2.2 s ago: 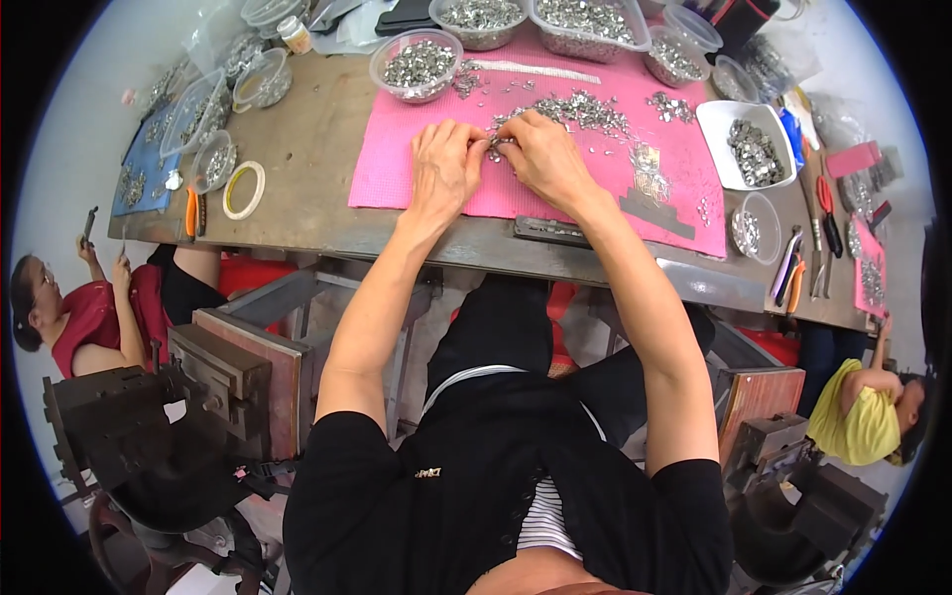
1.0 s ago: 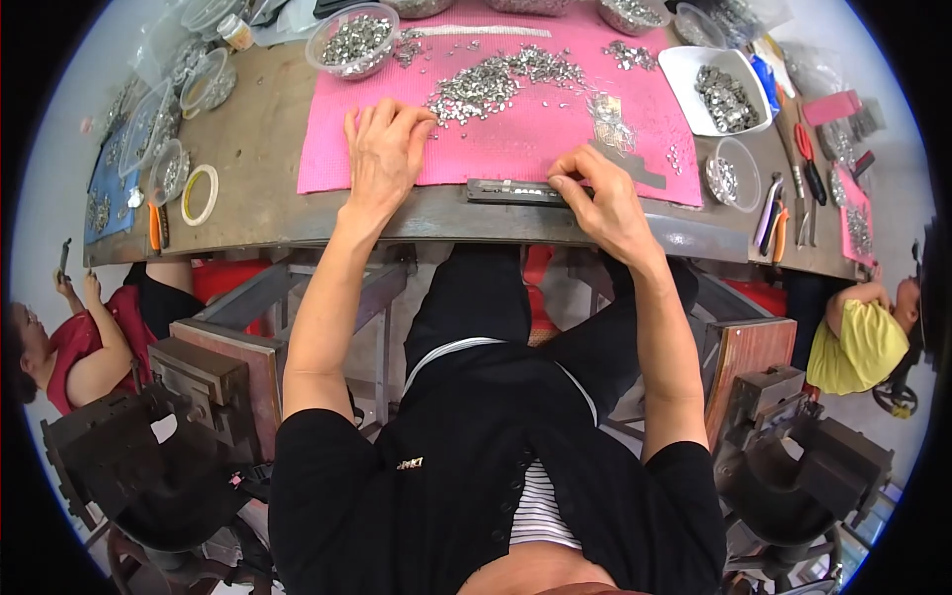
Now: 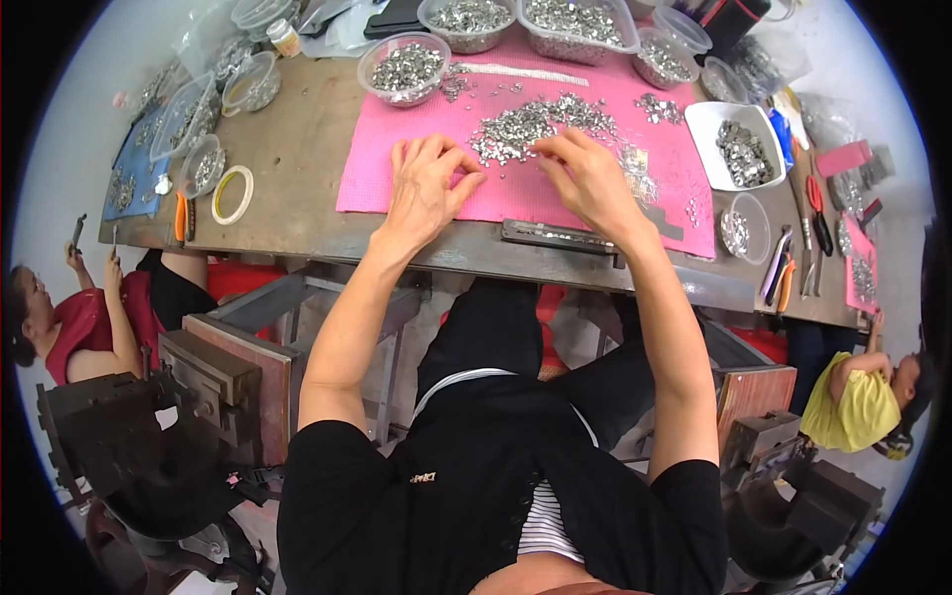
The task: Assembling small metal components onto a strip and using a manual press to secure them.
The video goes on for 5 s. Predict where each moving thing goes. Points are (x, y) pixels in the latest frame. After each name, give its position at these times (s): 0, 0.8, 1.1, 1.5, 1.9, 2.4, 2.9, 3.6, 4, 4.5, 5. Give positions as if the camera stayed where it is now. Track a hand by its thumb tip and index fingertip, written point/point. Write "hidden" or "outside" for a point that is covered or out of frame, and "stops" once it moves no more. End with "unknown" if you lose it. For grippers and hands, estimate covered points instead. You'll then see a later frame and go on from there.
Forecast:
hinged dark metal jig bar: (559, 238) (559, 238) (559, 238) (559, 238) (559, 238) (586, 242) (569, 237) (736, 340) (767, 458) (772, 457) (772, 464)
left hand: (479, 179)/(469, 169) (475, 173)/(472, 164) (475, 173)/(471, 165) (547, 215)/(548, 209) (564, 234)/(563, 228) (560, 244)/(567, 226) (555, 245)/(560, 206) (673, 291)/(689, 273) (767, 409)/(778, 408) (773, 436)/(784, 432) (727, 477)/(768, 442)
right hand: (543, 163)/(537, 154) (502, 136)/(505, 130) (518, 131)/(520, 128) (577, 180)/(579, 176) (581, 185)/(583, 179) (590, 238)/(595, 233) (587, 246)/(591, 227) (708, 376)/(737, 358) (729, 479)/(741, 489) (731, 447)/(738, 467) outside

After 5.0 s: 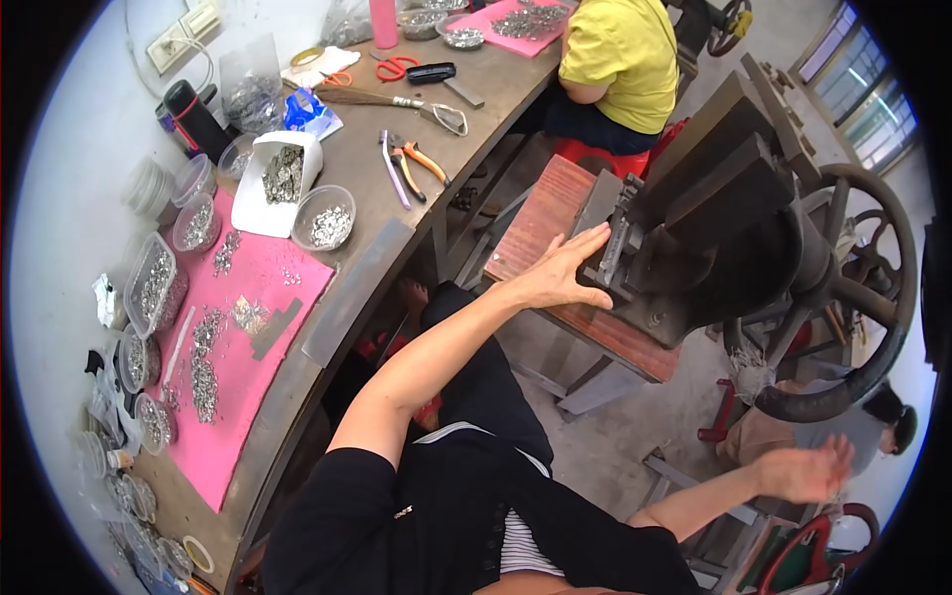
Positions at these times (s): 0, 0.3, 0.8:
right hand: (828, 437)/(844, 440) (810, 369)/(815, 378) (900, 301)/(891, 314)

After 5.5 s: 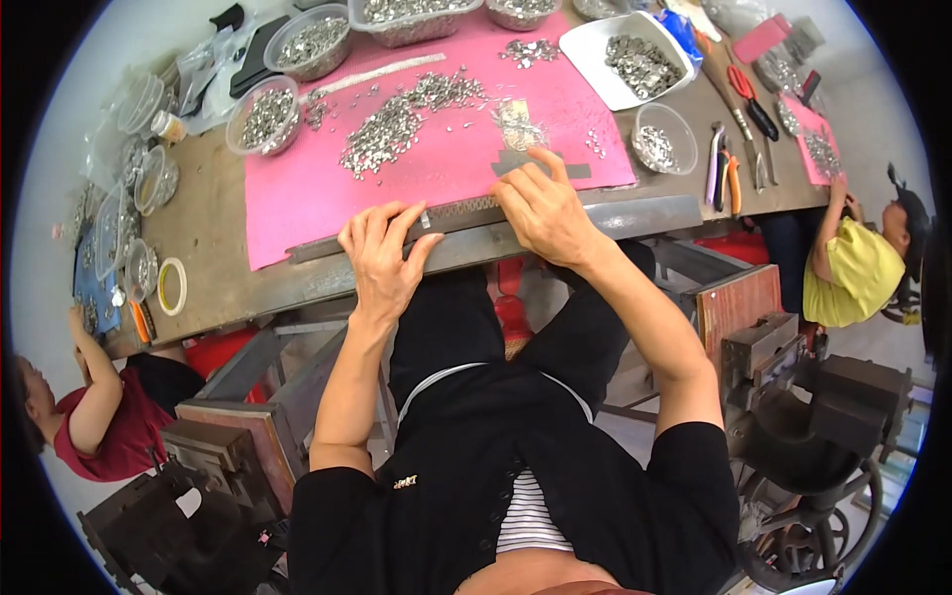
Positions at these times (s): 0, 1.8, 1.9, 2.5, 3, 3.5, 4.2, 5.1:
hinged dark metal jig bar: (446, 220) (488, 210) stops
left hand: (436, 238)/(419, 206) (565, 183)/(564, 161) (562, 179)/(563, 159) (570, 164)/(572, 157) (559, 158)/(557, 150) (481, 192)/(480, 188) (474, 210)/(473, 201) (482, 209)/(482, 198)
right hand: (503, 200)/(498, 191) (595, 192)/(593, 167) (599, 189)/(597, 167) (600, 176)/(599, 168) (589, 168)/(595, 166) (594, 169)/(598, 166) (524, 194)/(522, 184) (548, 189)/(548, 170)

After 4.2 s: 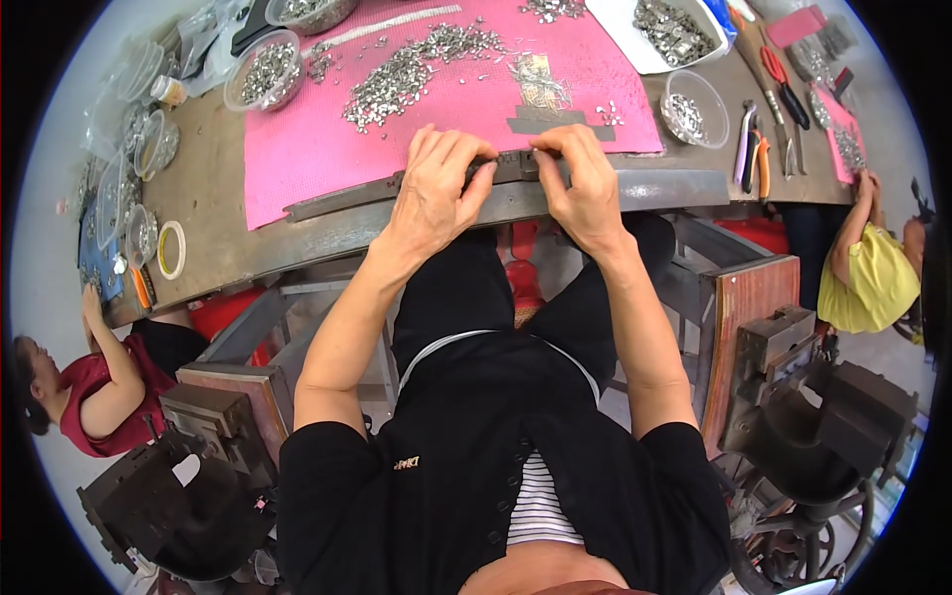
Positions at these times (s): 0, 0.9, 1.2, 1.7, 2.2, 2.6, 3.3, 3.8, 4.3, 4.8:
left hand: (487, 170)/(486, 159) (495, 169)/(496, 157) (498, 171)/(502, 161) (503, 167)/(500, 158) (458, 158)/(460, 144) (368, 144)/(358, 119) (380, 146)/(376, 131) (392, 143)/(389, 136) stops
right hand: (542, 155)/(540, 144) (568, 151)/(569, 131) (625, 137)/(626, 130) (616, 129)/(618, 122) (519, 166)/(522, 157) (512, 171)/(506, 161) (446, 93)/(439, 84) (462, 125)/(465, 120) (476, 176)/(473, 167) (479, 103)/(479, 96)

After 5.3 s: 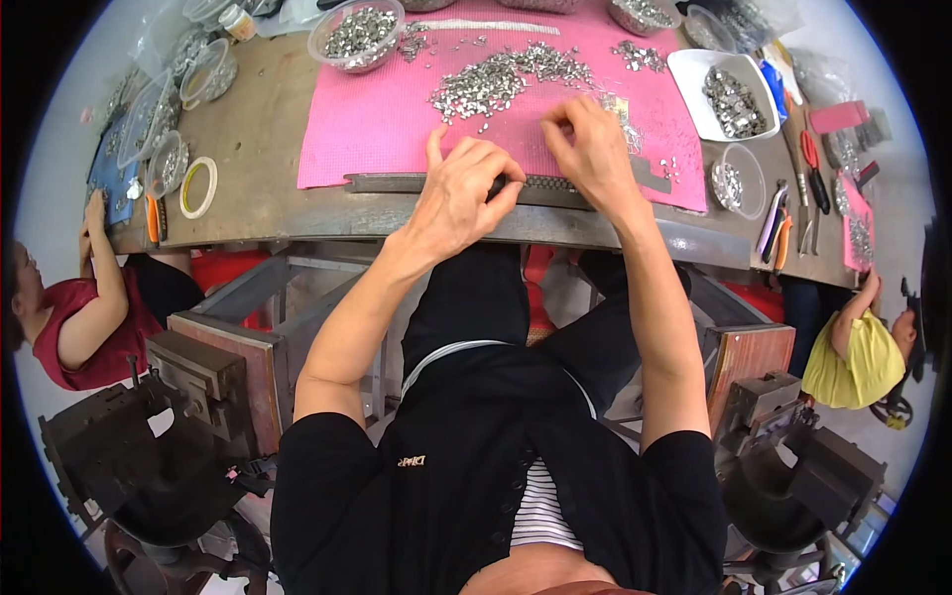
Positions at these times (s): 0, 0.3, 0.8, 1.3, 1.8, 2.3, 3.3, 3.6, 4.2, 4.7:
left hand: (512, 186)/(510, 178) (511, 187)/(510, 177) (476, 132)/(472, 127) (470, 132)/(469, 124) (474, 133)/(474, 127) (468, 131)/(464, 127) (491, 144)/(487, 141) (540, 190)/(539, 181) (494, 118)/(494, 110) (510, 129)/(513, 124)
right hand: (547, 126)/(553, 122) (538, 186)/(542, 180) (515, 139)/(515, 132) (493, 128)/(497, 122) (552, 188)/(557, 182) (541, 149)/(536, 136) (520, 109)/(526, 105) (563, 150)/(567, 143) (558, 193)/(560, 186) (592, 181)/(598, 176)

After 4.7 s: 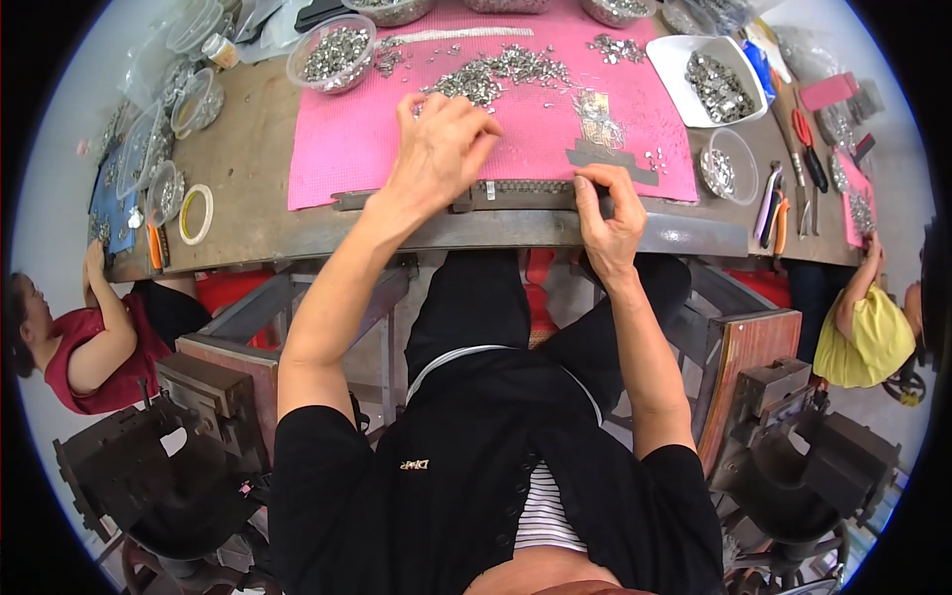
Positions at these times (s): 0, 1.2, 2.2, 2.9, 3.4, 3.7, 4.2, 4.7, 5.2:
hinged dark metal jig bar: (483, 195) (534, 195) (515, 192) (513, 194) (507, 194) (515, 194) (517, 194) (524, 195) (492, 207)
left hand: (488, 136)/(491, 130) (524, 191)/(529, 184) (511, 188)/(505, 173) (504, 190)/(491, 168) (496, 183)/(490, 172) (499, 181)/(495, 174) unknown
right hand: (576, 180)/(580, 174) (708, 162)/(710, 155) (710, 159)/(711, 152) (638, 176)/(640, 168) (634, 174)/(636, 167) (591, 187)/(596, 180) (575, 195)/(576, 187) (578, 193)/(577, 183) (563, 70)/(566, 57)

